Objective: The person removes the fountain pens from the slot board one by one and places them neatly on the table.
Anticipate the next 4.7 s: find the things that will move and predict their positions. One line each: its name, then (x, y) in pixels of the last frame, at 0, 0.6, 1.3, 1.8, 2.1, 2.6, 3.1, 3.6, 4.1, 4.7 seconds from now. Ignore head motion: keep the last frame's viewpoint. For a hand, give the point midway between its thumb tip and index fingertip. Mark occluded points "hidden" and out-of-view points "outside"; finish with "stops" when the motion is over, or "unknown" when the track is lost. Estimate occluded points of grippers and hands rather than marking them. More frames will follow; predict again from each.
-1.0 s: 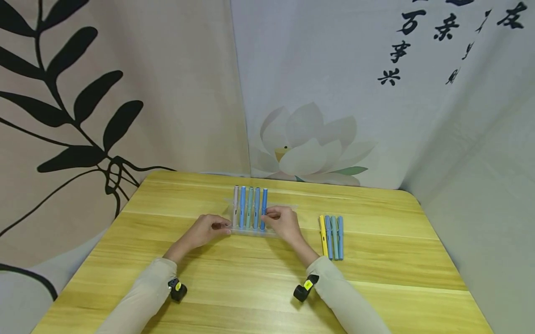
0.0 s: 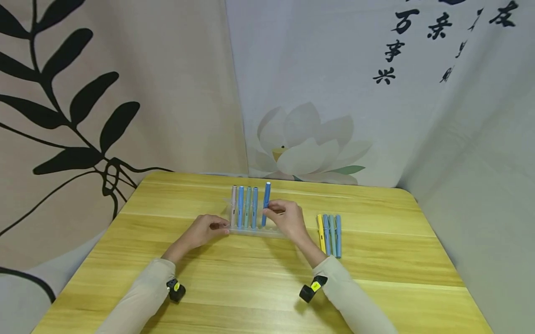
dark blue fountain pen: (266, 204) (283, 202) (307, 203) (323, 208) (333, 211) (341, 219) (346, 226) (350, 233) stops
right hand: (259, 208) (275, 206) (299, 206) (316, 211) (325, 214) (334, 220) (340, 226) (344, 234) stops

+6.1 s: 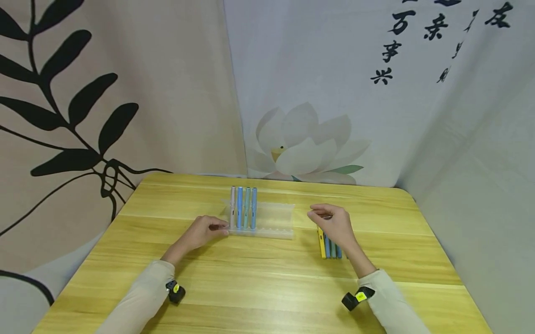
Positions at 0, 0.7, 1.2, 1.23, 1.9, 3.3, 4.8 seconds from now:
gray-blue fountain pen: (254, 208) (254, 208) (254, 208) (254, 208) (254, 209) (260, 202) (318, 211)
right hand: (304, 211) (269, 214) (255, 214) (254, 214) (249, 215) (254, 207) (312, 215)

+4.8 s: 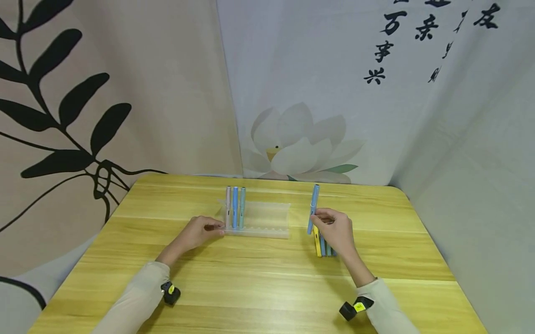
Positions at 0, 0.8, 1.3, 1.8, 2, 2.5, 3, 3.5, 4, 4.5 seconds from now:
gray-blue fountain pen: (313, 210) (344, 218) (349, 227) (349, 233) stops
right hand: (307, 214) (338, 222) (344, 230) (345, 235) (345, 235) (344, 234) (330, 218) (303, 213) (277, 213) (255, 213)

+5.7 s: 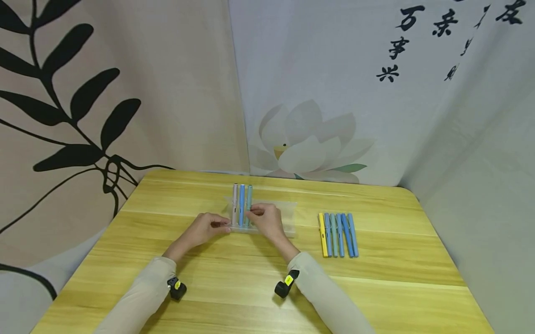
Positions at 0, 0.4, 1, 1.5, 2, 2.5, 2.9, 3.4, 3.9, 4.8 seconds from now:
gray-green fountain pen: (249, 206) (249, 206) (251, 201) (264, 200) (280, 199) (299, 200) (323, 202) (345, 208) (359, 220) (362, 233)
right hand: (242, 210) (242, 210) (245, 203) (257, 202) (273, 202) (292, 202) (316, 205) (338, 211) (352, 221) (355, 232)

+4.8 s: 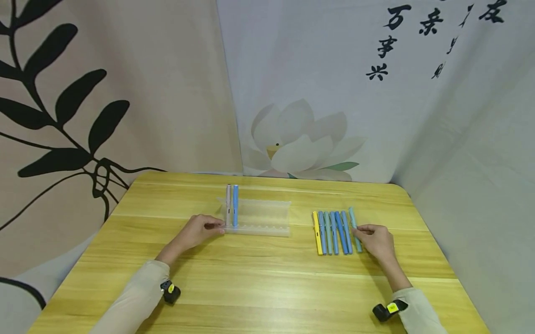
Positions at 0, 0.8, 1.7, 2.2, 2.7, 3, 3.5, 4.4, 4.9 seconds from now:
right hand: (349, 229) (350, 228) (312, 205) (287, 207) (261, 210) (249, 213) (236, 212) (229, 213) (230, 208)

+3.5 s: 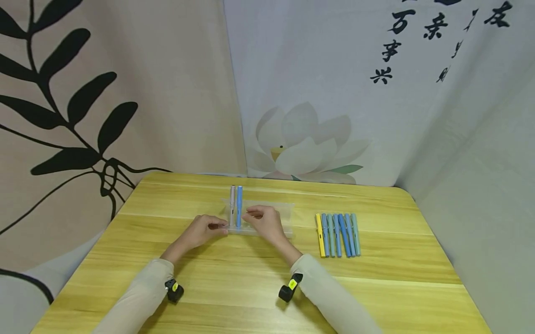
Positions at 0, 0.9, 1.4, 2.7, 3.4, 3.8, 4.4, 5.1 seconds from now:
light blue fountain pen: (239, 207) (239, 207) (240, 204) (279, 205) (312, 208) (332, 212) (358, 217) (368, 230)
right hand: (240, 212) (233, 214) (233, 208) (272, 209) (304, 213) (324, 217) (351, 221) (361, 231)

